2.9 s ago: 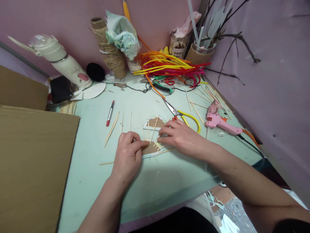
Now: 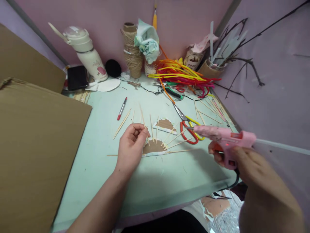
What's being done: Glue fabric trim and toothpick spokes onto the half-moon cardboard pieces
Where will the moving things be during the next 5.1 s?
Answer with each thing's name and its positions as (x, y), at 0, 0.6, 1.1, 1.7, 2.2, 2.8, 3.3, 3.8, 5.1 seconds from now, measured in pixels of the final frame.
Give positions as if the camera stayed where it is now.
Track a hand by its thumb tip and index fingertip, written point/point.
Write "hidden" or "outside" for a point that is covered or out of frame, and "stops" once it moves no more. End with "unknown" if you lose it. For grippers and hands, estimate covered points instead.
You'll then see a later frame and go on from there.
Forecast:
pink hot glue gun: (228, 141) (186, 147) (184, 147) (184, 147) (185, 146) (187, 145) (187, 143) (220, 126) (219, 126)
wooden toothpick: (144, 124) (149, 131) (150, 132) (150, 132) (150, 132) (150, 132) (151, 131) (151, 135) (167, 139)
left hand: (146, 129)/(146, 132) (149, 133)/(149, 135) (150, 134)/(150, 137) (150, 134)/(150, 137) (150, 135)/(150, 138) (150, 135)/(150, 138) (151, 135)/(151, 138) (151, 134)/(151, 137) (163, 145)/(163, 145)
right hand: (224, 141)/(212, 151) (186, 152)/(195, 168) (185, 152)/(194, 167) (184, 152)/(195, 167) (185, 151)/(195, 166) (186, 149)/(195, 165) (186, 148)/(197, 163) (216, 132)/(216, 137) (173, 136)/(169, 138)

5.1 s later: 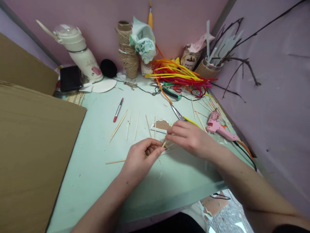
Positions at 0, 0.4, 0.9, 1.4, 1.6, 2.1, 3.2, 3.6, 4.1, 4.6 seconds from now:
wooden toothpick: (165, 141) (164, 135) (163, 137) (160, 139) (160, 140) (161, 139) (167, 130) stops
left hand: (161, 148)/(161, 148) (153, 155)/(153, 150) (152, 154)/(152, 150) (152, 154)/(152, 151) (151, 154)/(152, 150) (152, 153)/(152, 150) (152, 148)/(160, 145) (156, 156)/(154, 137) (156, 156)/(158, 141) (156, 155)/(158, 139)
right hand: (171, 139)/(167, 140) (170, 127)/(167, 131) (169, 128)/(164, 131) (167, 136)/(161, 138) (166, 137)/(160, 138) (168, 133)/(162, 136) (180, 119)/(172, 120) (178, 119)/(172, 120) (182, 119)/(174, 120) (182, 119)/(174, 121)

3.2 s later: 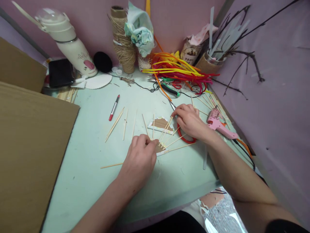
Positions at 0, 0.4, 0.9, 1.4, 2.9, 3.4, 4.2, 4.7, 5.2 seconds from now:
left hand: (150, 148)/(158, 144) (154, 156)/(152, 136) (154, 156)/(156, 140) (154, 155)/(157, 138) (153, 152)/(155, 141) (153, 152)/(156, 141) (153, 152)/(156, 141) (152, 152)/(158, 140) (153, 151)/(156, 136)
right hand: (179, 117)/(171, 118) (177, 117)/(171, 118) (181, 117)/(173, 118) (182, 117)/(173, 119) (175, 115)/(166, 116) (176, 115)/(166, 113) (173, 116)/(164, 115) (173, 116)/(163, 114) (195, 106)/(183, 103)

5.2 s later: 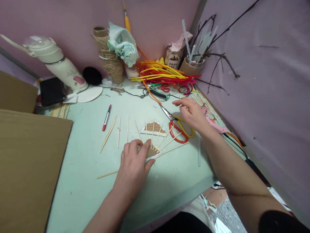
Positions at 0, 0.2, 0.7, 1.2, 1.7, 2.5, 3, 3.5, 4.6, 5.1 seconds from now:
left hand: (148, 156)/(149, 141) (149, 156)/(149, 141) (148, 158)/(147, 146) (146, 161)/(151, 154) (147, 161)/(151, 155) (146, 161)/(151, 154) (146, 161)/(151, 154) (147, 161)/(151, 153) (140, 128)/(138, 127) (147, 121)/(144, 120)
right hand: (182, 107)/(172, 105) (181, 108)/(171, 107) (163, 136)/(155, 139) (158, 143)/(151, 145) (158, 143)/(152, 145) (157, 143)/(152, 145) (161, 137)/(152, 138) (174, 120)/(166, 122) (211, 128)/(210, 118) (204, 125)/(206, 119)

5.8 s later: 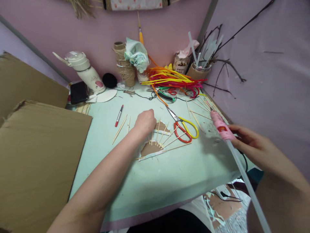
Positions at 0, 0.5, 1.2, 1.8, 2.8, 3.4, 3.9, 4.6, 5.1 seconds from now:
pink hot glue gun: (222, 127) (201, 139) (171, 145) (168, 144) (167, 144) (167, 146) (172, 145) (221, 119) (211, 120)
wooden toothpick: (153, 134) (150, 129) (144, 127) (144, 128) (144, 129) (145, 129) (145, 129) (147, 129) (151, 132)
left hand: (151, 118)/(153, 118) (148, 116)/(151, 115) (141, 112)/(145, 112) (140, 113)/(144, 114) (141, 114)/(144, 115) (141, 115)/(145, 115) (142, 115)/(146, 115) (146, 115)/(148, 115) (150, 118)/(151, 118)
right hand: (225, 136)/(220, 130) (205, 144)/(197, 149) (174, 150)/(181, 161) (172, 149)/(181, 160) (171, 149)/(178, 159) (171, 152)/(180, 162) (174, 148)/(181, 162) (216, 124)/(221, 120) (214, 123)/(220, 115)

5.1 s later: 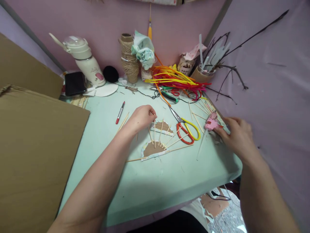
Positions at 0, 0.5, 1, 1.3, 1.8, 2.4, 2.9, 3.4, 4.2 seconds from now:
left hand: (154, 117)/(155, 117) (155, 116)/(156, 116) (156, 116)/(156, 116) (155, 116)/(156, 116) (155, 116)/(156, 116) (157, 117)/(157, 116) (156, 117)/(156, 116) (156, 117)/(155, 117) (146, 122)/(147, 121)
right hand: (215, 126)/(220, 119) (171, 129)/(169, 129) (160, 126)/(158, 128) (160, 126)/(158, 128) (161, 126)/(160, 128) (162, 128)/(153, 131) (161, 131)/(154, 133) (161, 131)/(154, 133) (181, 116)/(170, 116)

